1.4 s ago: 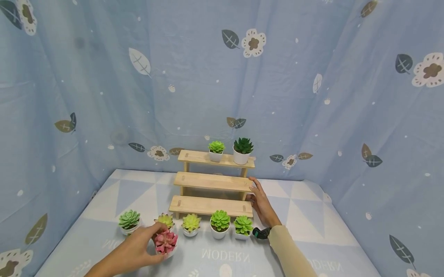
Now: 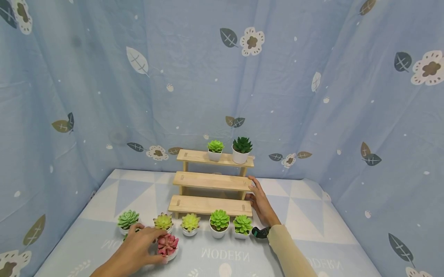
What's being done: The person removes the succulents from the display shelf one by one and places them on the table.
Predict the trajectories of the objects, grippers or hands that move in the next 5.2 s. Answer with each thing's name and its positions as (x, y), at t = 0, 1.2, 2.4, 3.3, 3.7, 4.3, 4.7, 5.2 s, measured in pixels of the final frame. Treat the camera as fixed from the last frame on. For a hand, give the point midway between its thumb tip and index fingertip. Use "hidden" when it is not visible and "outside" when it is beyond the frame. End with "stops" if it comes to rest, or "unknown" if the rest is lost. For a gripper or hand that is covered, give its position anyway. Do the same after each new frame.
left hand: (166, 250) (172, 199) (196, 158) (203, 151) (207, 149) (210, 148) stops

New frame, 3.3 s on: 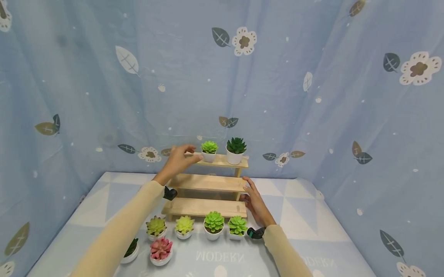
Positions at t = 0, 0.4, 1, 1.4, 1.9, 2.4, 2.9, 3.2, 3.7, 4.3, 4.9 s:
bright green succulent in square white pot: (209, 151) (209, 151) (209, 151) (209, 152) (208, 152) (204, 155) (202, 159) (201, 162) (200, 168) (200, 183) (196, 192)
left hand: (197, 152) (201, 150) (204, 149) (205, 150) (204, 152) (200, 155) (198, 159) (197, 162) (194, 169) (194, 183) (190, 193)

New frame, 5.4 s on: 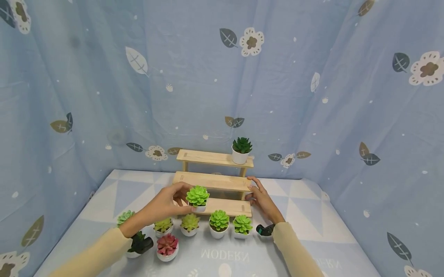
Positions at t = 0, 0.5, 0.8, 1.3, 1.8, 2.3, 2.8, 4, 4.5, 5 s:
bright green succulent in square white pot: (198, 199) (194, 208) (193, 214) (193, 224) (195, 234) (197, 243) (200, 248) stops
left hand: (193, 199) (189, 208) (188, 213) (189, 224) (191, 236) (195, 244) (196, 250) (199, 226) (206, 204) (210, 184)

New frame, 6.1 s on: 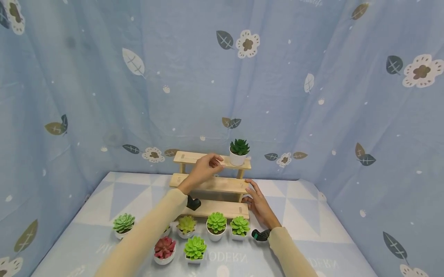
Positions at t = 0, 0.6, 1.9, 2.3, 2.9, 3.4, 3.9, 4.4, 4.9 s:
dark green spiky succulent in round white pot: (239, 152) (239, 152) (239, 153) (239, 153) (237, 154) (238, 156) (238, 161) (241, 166) (240, 173)
left hand: (222, 164) (226, 154) (236, 149) (237, 151) (234, 151) (235, 153) (235, 158) (238, 166) (238, 173)

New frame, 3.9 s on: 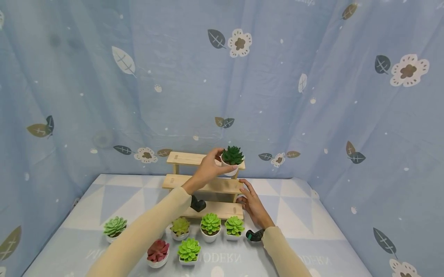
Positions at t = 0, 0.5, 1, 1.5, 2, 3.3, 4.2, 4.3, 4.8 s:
dark green spiky succulent in round white pot: (232, 160) (234, 166) (233, 172) (231, 178) (229, 186) (225, 205) (219, 214) (219, 215) (216, 223)
left hand: (228, 157) (231, 165) (231, 172) (228, 178) (226, 185) (224, 204) (216, 212) (217, 214) (214, 221)

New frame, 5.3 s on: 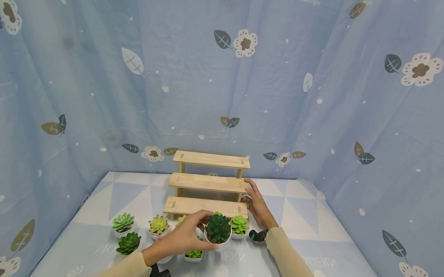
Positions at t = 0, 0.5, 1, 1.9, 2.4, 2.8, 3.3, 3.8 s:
dark green spiky succulent in round white pot: (218, 231) (217, 237) (217, 244) (217, 250) stops
left hand: (215, 228) (214, 235) (215, 242) (215, 250) stops

